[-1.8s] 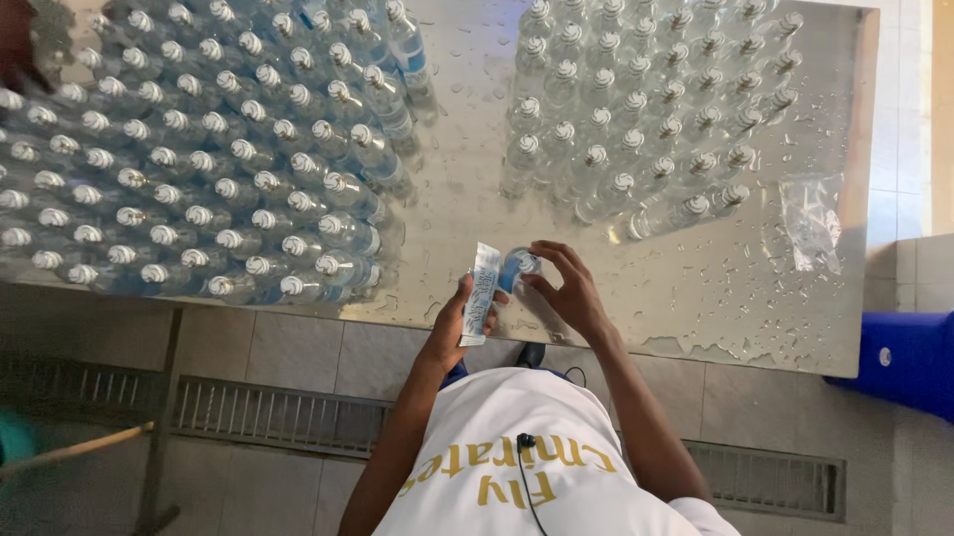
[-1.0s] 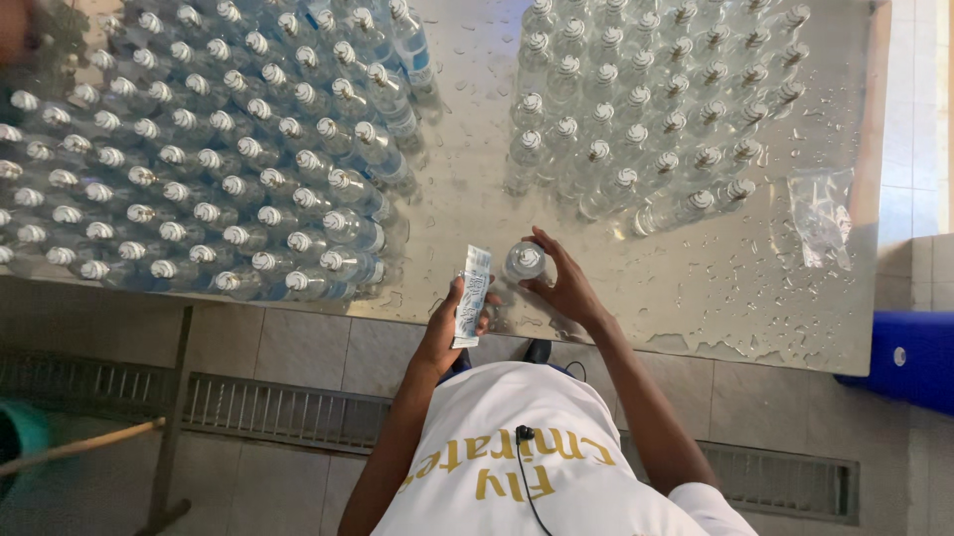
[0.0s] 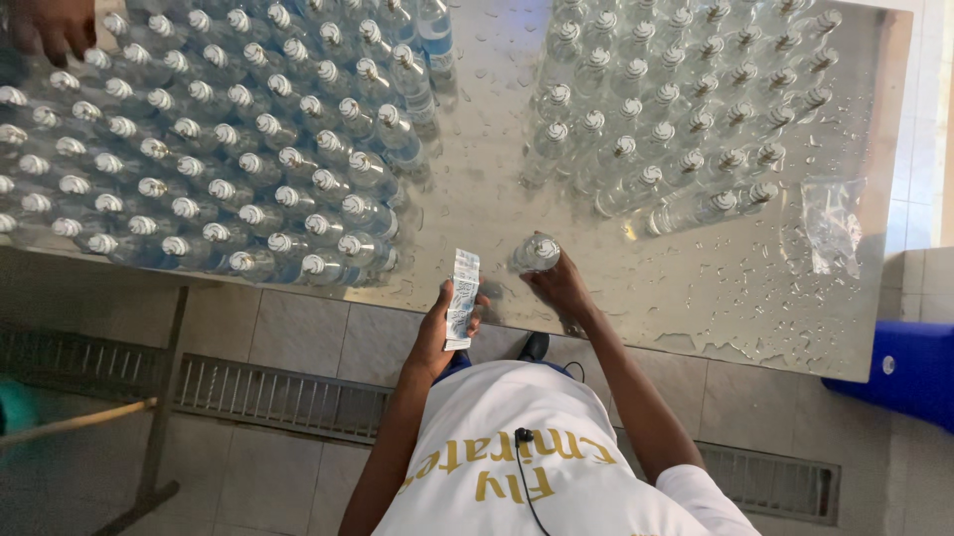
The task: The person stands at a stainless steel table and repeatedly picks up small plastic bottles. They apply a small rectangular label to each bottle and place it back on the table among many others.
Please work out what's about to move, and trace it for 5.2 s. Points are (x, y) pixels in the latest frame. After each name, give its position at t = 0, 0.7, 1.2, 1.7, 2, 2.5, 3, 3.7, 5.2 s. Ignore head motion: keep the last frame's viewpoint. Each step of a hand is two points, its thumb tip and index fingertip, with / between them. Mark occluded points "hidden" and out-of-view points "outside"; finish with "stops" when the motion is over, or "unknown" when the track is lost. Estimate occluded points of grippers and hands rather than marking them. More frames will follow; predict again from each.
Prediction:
stack of printed labels: (462, 299) (410, 319) (450, 305) (498, 312) (506, 327) (495, 338) (482, 319) (499, 305) (483, 301)
clear white-capped plastic bottle: (535, 256) (410, 169) stops
clear white-capped plastic bottle: (629, 192) (629, 192) (629, 194) (554, 253) stops
blue and white sleeve label: (526, 261) (413, 181) hidden hidden hidden hidden hidden hidden hidden
blue and white sleeve label: hidden hidden hidden hidden hidden (513, 319) (512, 311) (535, 284) (544, 254)
left hand: (447, 281)/(481, 281) (391, 303)/(430, 297) (438, 285)/(473, 288) (489, 289)/(523, 306) (505, 306)/(527, 330) (501, 301)/(526, 337) (481, 283)/(510, 298) (492, 281)/(518, 291) (477, 282)/(501, 285)
right hand: (526, 273)/(538, 238) (409, 199)/(420, 158) (601, 196)/(655, 198) (530, 261)/(572, 244) (542, 310)/(553, 288) (534, 313)/(540, 297) (534, 300)/(533, 283) (542, 287)/(544, 261) (551, 273)/(564, 220)

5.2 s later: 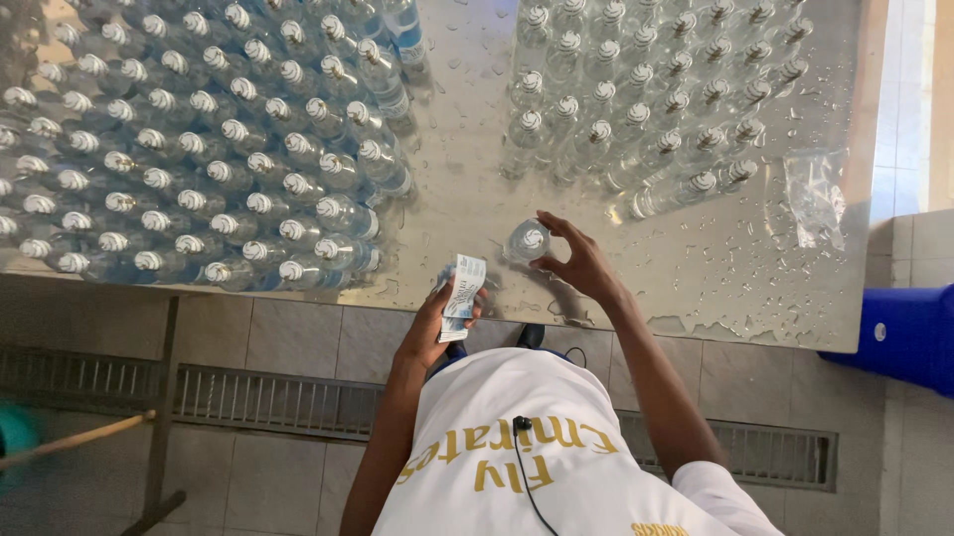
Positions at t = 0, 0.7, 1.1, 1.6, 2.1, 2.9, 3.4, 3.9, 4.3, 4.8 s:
stack of printed labels: (462, 298) (451, 303) (441, 309) (413, 316) (399, 324) (504, 306) (522, 320) (481, 309) (485, 290) (485, 282)
clear white-capped plastic bottle: (526, 243) (525, 244) (525, 243) (445, 226) (385, 217) stops
clear white-capped plastic bottle: (671, 195) (671, 195) (671, 195) (671, 195) (500, 236) (553, 248) (532, 259) stops
blue and white sleeve label: (522, 246) (516, 249) (515, 248) (444, 235) hidden hidden hidden hidden hidden hidden
blue and white sleeve label: hidden hidden hidden hidden hidden hidden (540, 308) (521, 263) (530, 258) (532, 253)
left hand: (454, 279)/(480, 280) (442, 285)/(466, 283) (430, 290)/(457, 291) (402, 298)/(428, 297) (391, 307)/(418, 307) (501, 287)/(522, 292) (554, 296)/(525, 295) (473, 279)/(503, 280) (487, 265)/(508, 253) (490, 258)/(508, 245)
right hand: (530, 265)/(539, 211) (520, 266)/(527, 229) (518, 267)/(531, 238) (444, 253)/(449, 211) (485, 221)/(516, 195) (531, 260)/(567, 238) (534, 332)/(537, 283) (547, 265)/(542, 243) (555, 258)/(545, 239) (535, 273)/(545, 219)

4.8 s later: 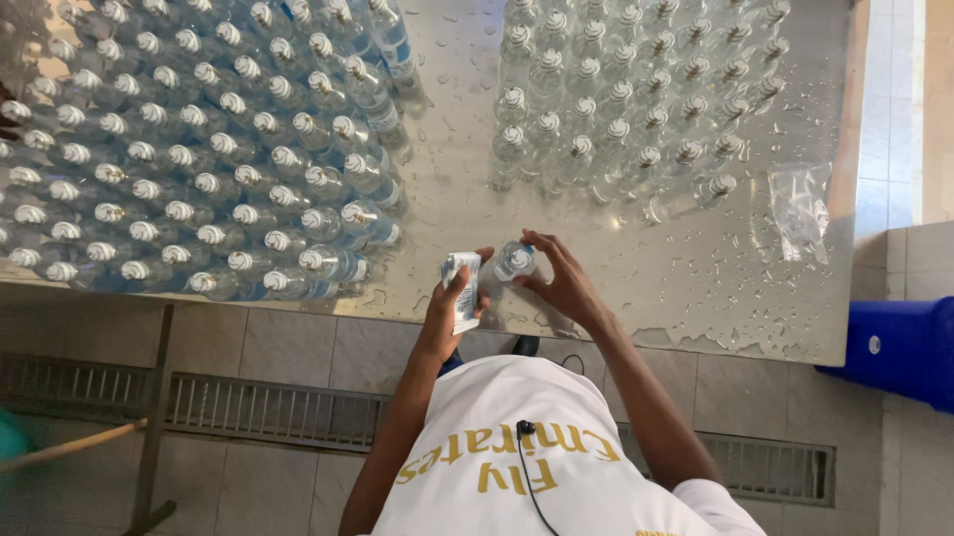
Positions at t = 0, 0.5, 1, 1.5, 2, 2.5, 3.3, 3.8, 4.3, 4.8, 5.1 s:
stack of printed labels: (464, 290) (428, 312) (408, 322) (400, 330) (369, 343) (358, 345) (458, 323) (486, 338) (486, 338) (473, 335) (472, 336)
clear white-capped plastic bottle: (514, 264) (513, 263) (510, 261) (510, 262) (462, 263) (371, 260) stops
clear white-capped plastic bottle: (568, 167) (568, 167) (568, 167) (568, 167) (568, 167) (568, 167) (527, 239) (512, 269) stops
blue and white sleeve label: (511, 262) (505, 266) (501, 267) (500, 268) (455, 270) (382, 263) hidden hidden hidden hidden hidden
left hand: (468, 267)/(488, 253) (427, 287)/(446, 273) (406, 297)/(426, 280) (396, 305)/(416, 287) (362, 318)/(385, 301) (351, 319)/(375, 307) (437, 293)/(481, 289) (486, 304)/(514, 328) (497, 303)/(516, 329) (478, 300)/(502, 329) (475, 302)/(504, 326)
right hand: (514, 282)/(525, 229) (511, 281)/(519, 243) (498, 282)/(517, 230) (496, 282)/(509, 233) (454, 285)/(464, 236) (375, 285)/(391, 241) (501, 253)/(536, 234) (516, 326)/(524, 303) (509, 324)/(514, 306) (503, 318)/(505, 308) (497, 319)/(498, 304)

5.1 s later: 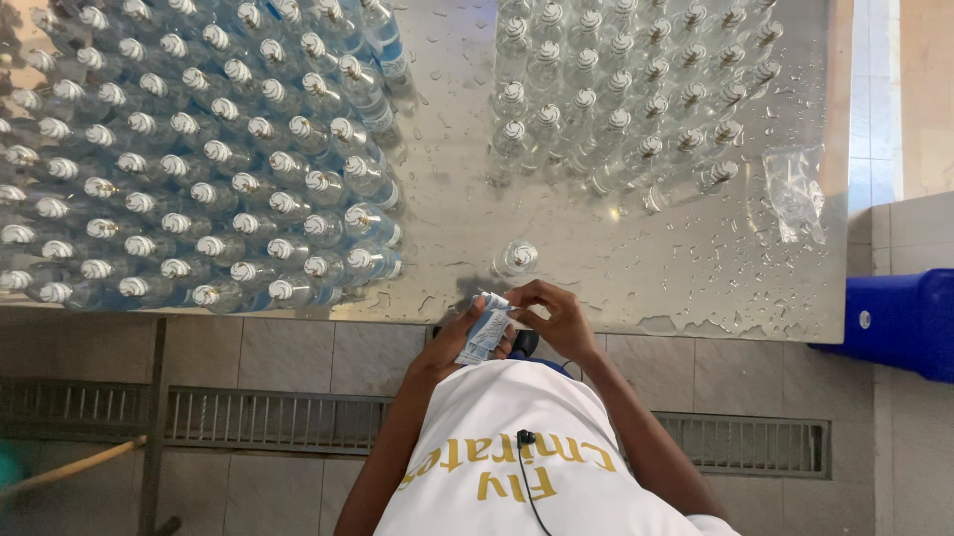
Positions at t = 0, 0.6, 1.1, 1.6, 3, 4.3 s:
stack of printed labels: (481, 331) (474, 310) (475, 294) (487, 285) (446, 315) (375, 352)
clear white-capped plastic bottle: (516, 261) (516, 261) (516, 261) (522, 262) (511, 260) (436, 222)
blue and white sleeve label: (490, 323) (493, 290) (517, 257) (521, 259) (504, 265) (432, 234)
left hand: (483, 296)/(512, 319) (465, 272)/(500, 272) (451, 266)/(488, 252) (471, 255)/(499, 247) (426, 286)/(456, 273) (353, 325)/(390, 311)
right hand: (506, 313)/(506, 297) (521, 272)/(517, 268) (538, 242)/(536, 240) (522, 279)/(532, 229) (503, 282)/(516, 235) (427, 249)/(442, 221)

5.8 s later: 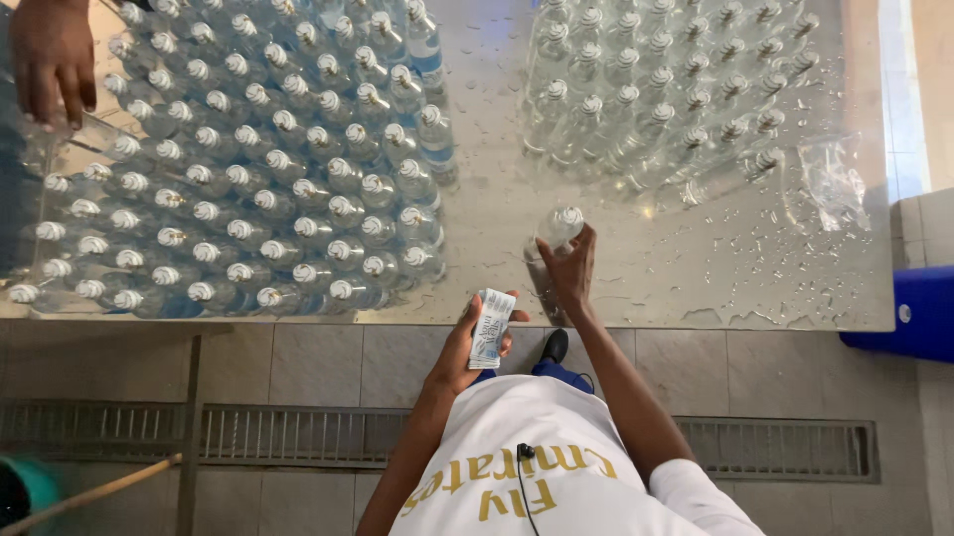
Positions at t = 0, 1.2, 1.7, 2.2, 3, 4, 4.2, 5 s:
stack of printed labels: (489, 329) (594, 324) (556, 314) (546, 295) (540, 299) (503, 320) (502, 319) (449, 349)
clear white-capped plastic bottle: (560, 229) (591, 259) (591, 259) (591, 259) (590, 257) (575, 260) (577, 260) (448, 166)
blue and white sleeve label: hidden (599, 317) (577, 292) (592, 258) (585, 259) (564, 264) (566, 264) (450, 176)
left hand: (473, 297)/(513, 293) (601, 281)/(623, 317) (550, 276)/(582, 286) (536, 262)/(564, 260) (528, 270)/(553, 266) (487, 290)/(514, 282) (487, 291)/(513, 282) (430, 321)/(459, 309)
right hand: (536, 243)/(576, 224) (615, 309)/(611, 290) (609, 277)/(605, 268) (615, 249)/(610, 239) (586, 280)/(598, 227) (557, 278)/(577, 255) (556, 275)/(577, 256) (441, 193)/(462, 155)

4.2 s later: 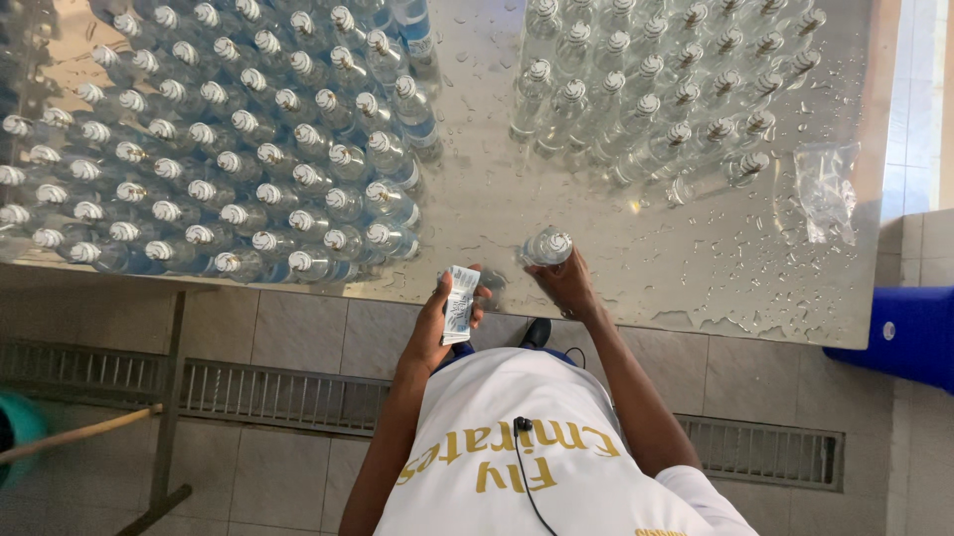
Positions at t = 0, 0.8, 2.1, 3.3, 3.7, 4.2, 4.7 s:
stack of printed labels: (461, 304) (406, 329) (510, 299) (507, 309) (492, 297) (492, 292) (498, 290)
clear white-capped plastic bottle: (546, 250) (423, 140) stops
clear white-capped plastic bottle: (651, 153) (651, 153) (547, 239) (546, 230) stops
blue and white sleeve label: (535, 253) (426, 152) hidden hidden hidden hidden hidden
blue and white sleeve label: hidden hidden hidden (518, 297) (516, 269) (546, 229) (547, 225)
left hand: (446, 274)/(478, 267) (387, 300)/(421, 289) (505, 265)/(535, 267) (518, 271)/(537, 299) (492, 257)/(522, 279) (482, 260)/(512, 254) (491, 259)/(518, 256)
right hand: (523, 263)/(548, 246) (415, 169)/(440, 130) (537, 264)/(571, 234) (536, 284)/(536, 267) (542, 250)/(540, 241) (571, 221)/(568, 210) (554, 243)/(562, 207)

